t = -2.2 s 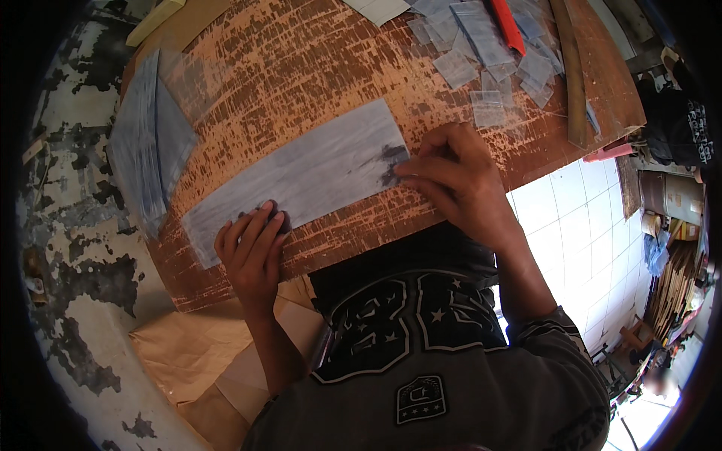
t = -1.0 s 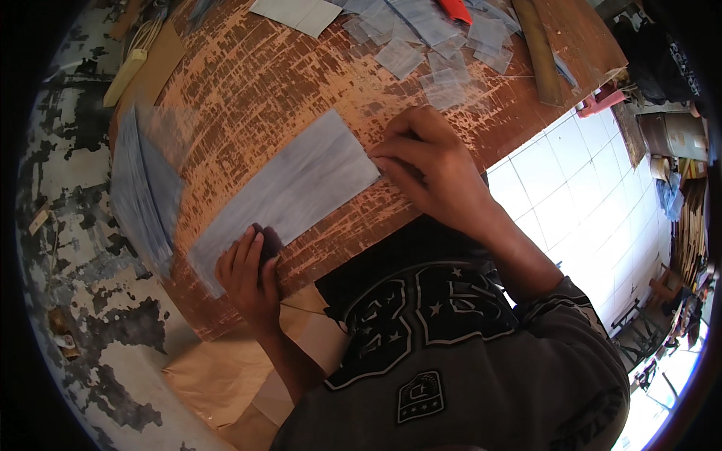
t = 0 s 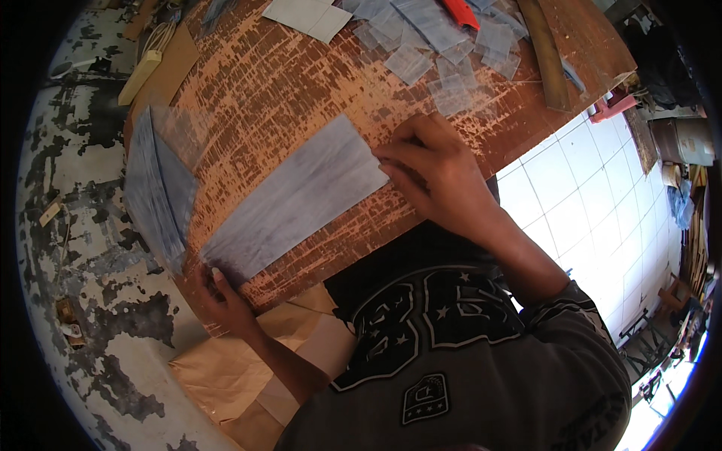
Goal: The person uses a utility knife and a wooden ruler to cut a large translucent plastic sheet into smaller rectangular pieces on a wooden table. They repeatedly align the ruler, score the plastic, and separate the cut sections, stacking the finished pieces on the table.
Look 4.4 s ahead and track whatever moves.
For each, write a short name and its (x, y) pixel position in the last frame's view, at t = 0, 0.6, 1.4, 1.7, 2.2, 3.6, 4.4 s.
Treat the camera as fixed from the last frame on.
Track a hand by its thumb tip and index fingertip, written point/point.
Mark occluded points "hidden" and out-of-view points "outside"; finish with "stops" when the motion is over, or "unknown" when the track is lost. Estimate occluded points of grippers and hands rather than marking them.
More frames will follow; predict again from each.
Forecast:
right hand: (396, 169)/(387, 155) (395, 168)/(387, 152) (387, 157)/(387, 148) stops

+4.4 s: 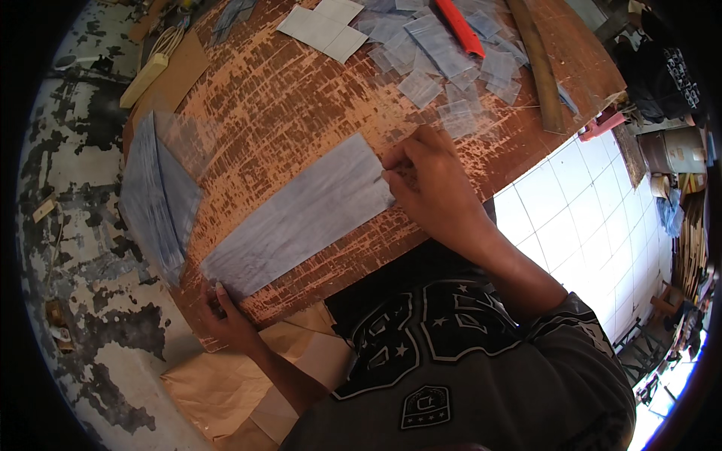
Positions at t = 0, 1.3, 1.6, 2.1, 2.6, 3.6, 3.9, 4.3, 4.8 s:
white T-shaped paper template: (324, 30) (324, 30) (324, 30) (324, 30) (324, 30) (305, 21) (413, 52) (346, 191) (332, 189)
left hand: (218, 289)/(207, 284) (218, 287)/(212, 285) (214, 286)/(208, 284) (216, 288)/(204, 283) (218, 294)/(207, 288) (297, 254)/(277, 233) (308, 245)/(293, 224) (294, 244)/(262, 206) (287, 225)/(257, 199)
right hand: (395, 177)/(397, 170) (394, 179)/(396, 170) (393, 176)/(396, 164) (482, 113)/(482, 97) (415, 48)/(421, 23) (345, 16)/outside (452, 75)/(452, 32) (364, 224)/(361, 179) (380, 157)/(381, 149)

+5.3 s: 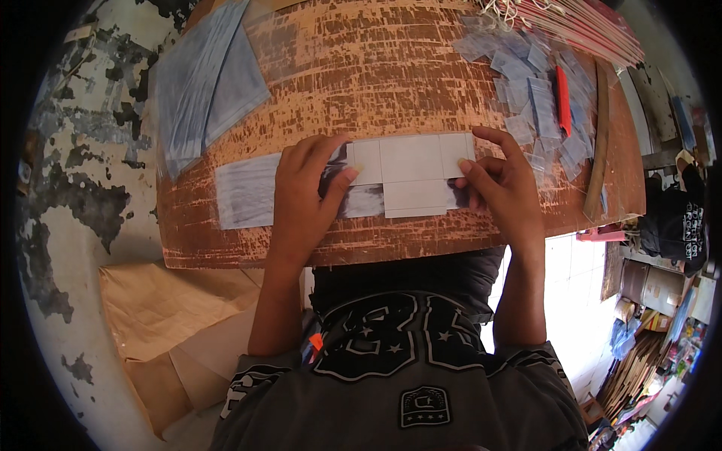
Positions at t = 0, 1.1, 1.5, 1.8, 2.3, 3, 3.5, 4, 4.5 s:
white T-shaped paper template: (411, 168) (446, 212) (472, 228) (466, 220) (460, 218) (430, 176) (419, 164) (404, 168) (400, 169)
left hand: (354, 173)/(343, 140) (353, 176)/(344, 143) (351, 178)/(342, 143) (353, 179)/(342, 145) (354, 180)/(347, 151) (349, 174)/(348, 148) (357, 182)/(353, 151) (349, 182)/(344, 155) (345, 182)/(342, 154)
right hand: (465, 164)/(473, 137) (499, 186)/(488, 161) (499, 181)/(488, 163) (488, 163)/(472, 138) (486, 162)/(463, 130) (493, 145)/(476, 132) (468, 153)/(477, 134) (464, 162)/(470, 153) (462, 163)/(468, 154)

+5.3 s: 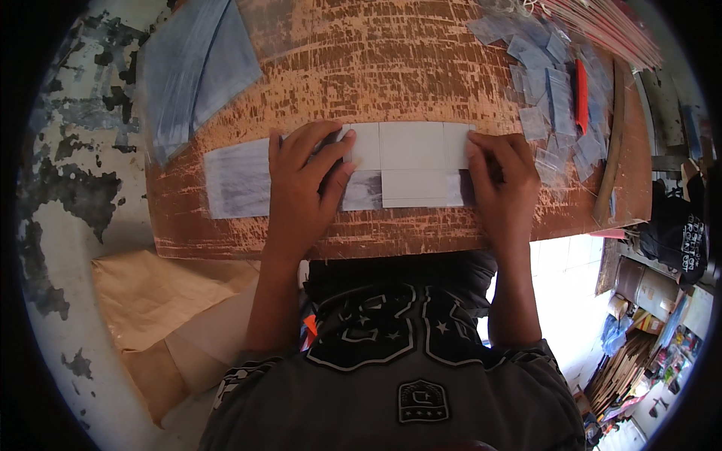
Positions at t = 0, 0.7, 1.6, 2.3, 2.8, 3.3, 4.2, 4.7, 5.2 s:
left hand: (349, 166)/(351, 142) (350, 165)/(351, 140) (352, 163)/(350, 144) (390, 186)/(350, 143) (386, 184)/(349, 143) (380, 186)/(349, 145) (371, 182)/(366, 143) stops
right hand: (472, 152)/(476, 140) (458, 157)/(474, 140) (464, 153)/(474, 141) (459, 159)/(475, 143) (457, 162)/(474, 142) stops

